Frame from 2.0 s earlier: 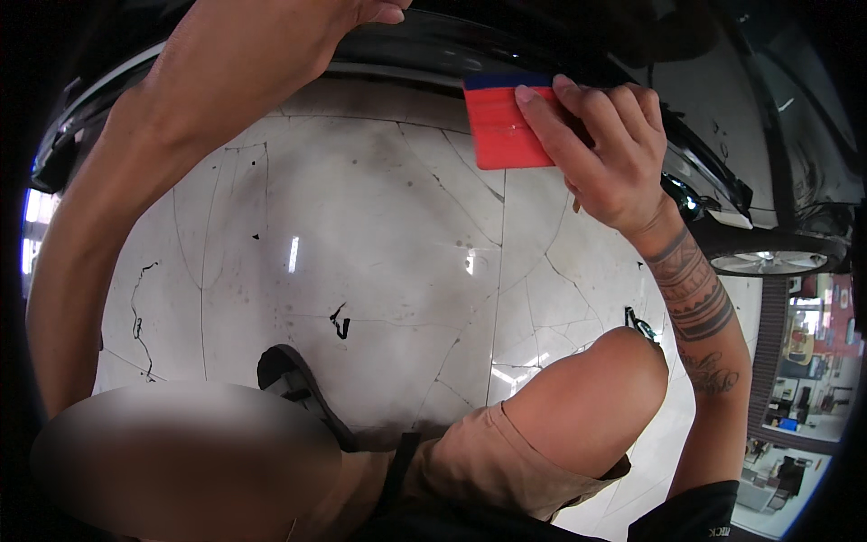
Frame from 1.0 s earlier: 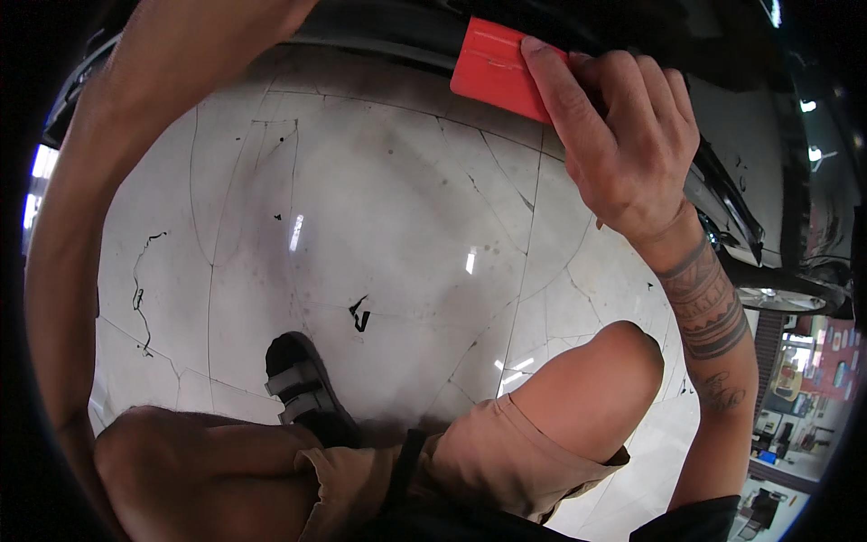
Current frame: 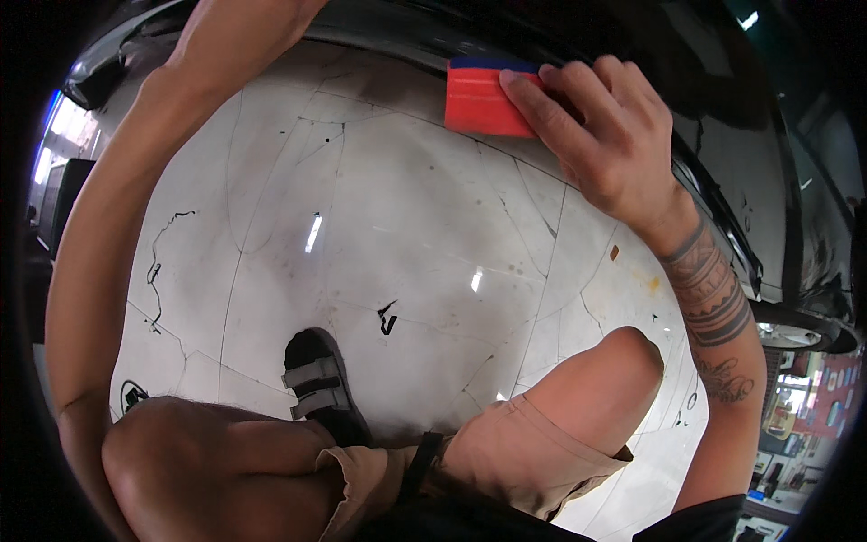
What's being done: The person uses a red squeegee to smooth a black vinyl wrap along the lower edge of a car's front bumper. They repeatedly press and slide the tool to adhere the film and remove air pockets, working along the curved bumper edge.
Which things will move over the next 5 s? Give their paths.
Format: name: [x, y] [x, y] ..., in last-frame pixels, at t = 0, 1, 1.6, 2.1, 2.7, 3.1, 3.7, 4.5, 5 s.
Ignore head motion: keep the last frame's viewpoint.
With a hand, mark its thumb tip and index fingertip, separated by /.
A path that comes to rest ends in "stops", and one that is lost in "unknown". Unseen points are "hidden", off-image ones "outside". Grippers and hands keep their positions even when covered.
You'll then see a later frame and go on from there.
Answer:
red squeegee with blue felt edge: [499, 98] [370, 68] [256, 103] [295, 71] [286, 39] outside [342, 55] [406, 58] [382, 54]
left hand: outside outside [263, 87]/[297, 80] [281, 46]/[294, 46] [272, 13]/[276, 22] outside [346, 66]/[337, 48] [417, 81]/[425, 26] [417, 65]/[425, 29]
right hand: [539, 113]/[514, 81] [417, 72]/[373, 46] [308, 142]/[303, 122] outside outside outside outside outside outside

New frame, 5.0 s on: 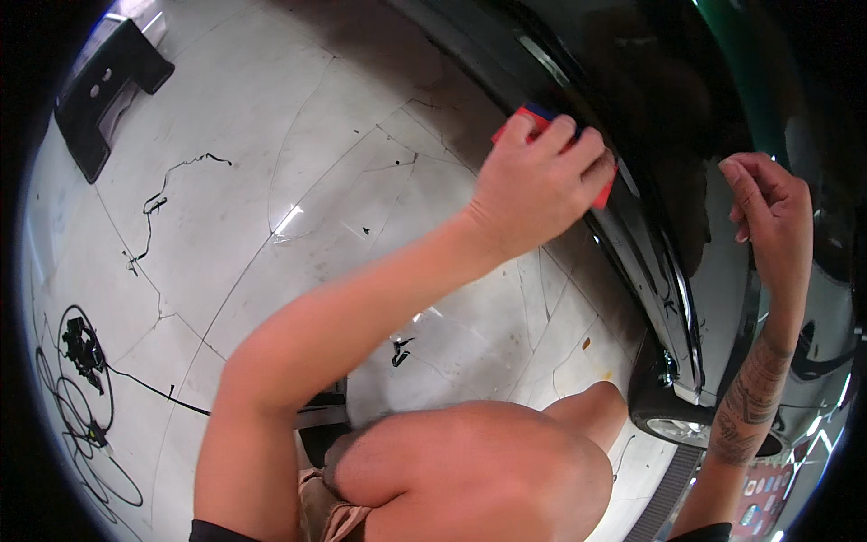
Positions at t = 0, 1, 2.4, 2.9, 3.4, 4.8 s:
red squeegee with blue felt edge: [555, 152] [441, 83] [561, 146] [428, 17] hidden [467, 143]
left hand: [576, 177]/[598, 158] [413, 87]/[448, 62] [568, 168]/[592, 141] [435, 25]/outside [525, 79]/[544, 64] [472, 144]/[471, 116]
right hand: [729, 164]/[720, 164] [700, 122]/[697, 125] [699, 161]/[696, 163] [570, 97]/[577, 85] [564, 91]/[568, 79] [609, 122]/[609, 122]

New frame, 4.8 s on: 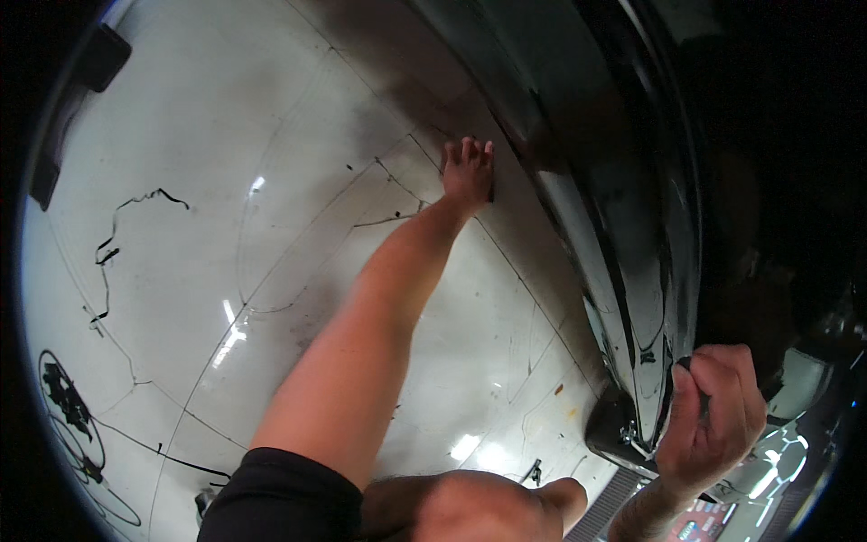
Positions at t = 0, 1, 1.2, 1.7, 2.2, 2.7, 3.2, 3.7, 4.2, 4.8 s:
red squeegee with blue felt edge: [481, 176] [621, 362] [633, 351] [603, 279] [621, 343] [639, 339] [640, 302] [604, 166] outside hidden
left hand: [487, 178]/[492, 145] [612, 383]/[649, 377] [624, 372]/[655, 365] [588, 287]/[640, 281] [604, 358]/[631, 355] [625, 345]/[657, 346] [628, 300]/[660, 308] [545, 138]/[652, 159] outside unknown
right hand: [685, 364]/[685, 364] [712, 319]/[713, 308] [709, 326]/[711, 312] [707, 318]/[707, 302] [711, 309]/[706, 301] [697, 353]/[713, 338] [745, 364]/[742, 352] [755, 341]/[751, 313] [783, 357]/[789, 332] [771, 356]/[778, 337]

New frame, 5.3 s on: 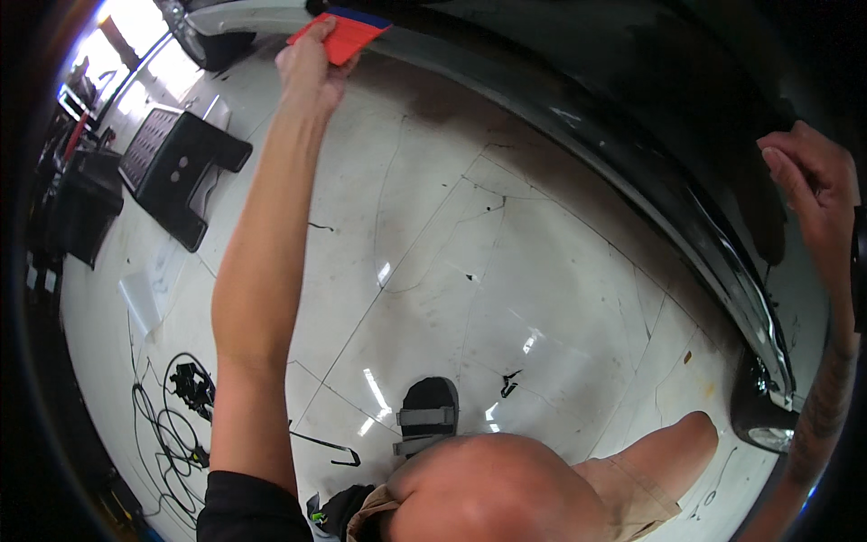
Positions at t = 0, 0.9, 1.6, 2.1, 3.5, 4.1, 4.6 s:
red squeegee with blue felt edge: [340, 35] [554, 223] [378, 113] [349, 51] [573, 148] [448, 76] [466, 109]
left hand: [335, 19]/[332, 22] [560, 200]/[560, 196] [384, 101]/[367, 57] [358, 17]/[352, 26] [581, 109]/[564, 111] [438, 44]/[435, 54] [496, 117]/[504, 78]
right hand: [776, 173]/[772, 153] [679, 306]/[680, 300] [630, 341]/[632, 333] [665, 365]/[667, 354] [685, 283]/[686, 272] [724, 285]/[723, 273] [702, 253]/[702, 232]

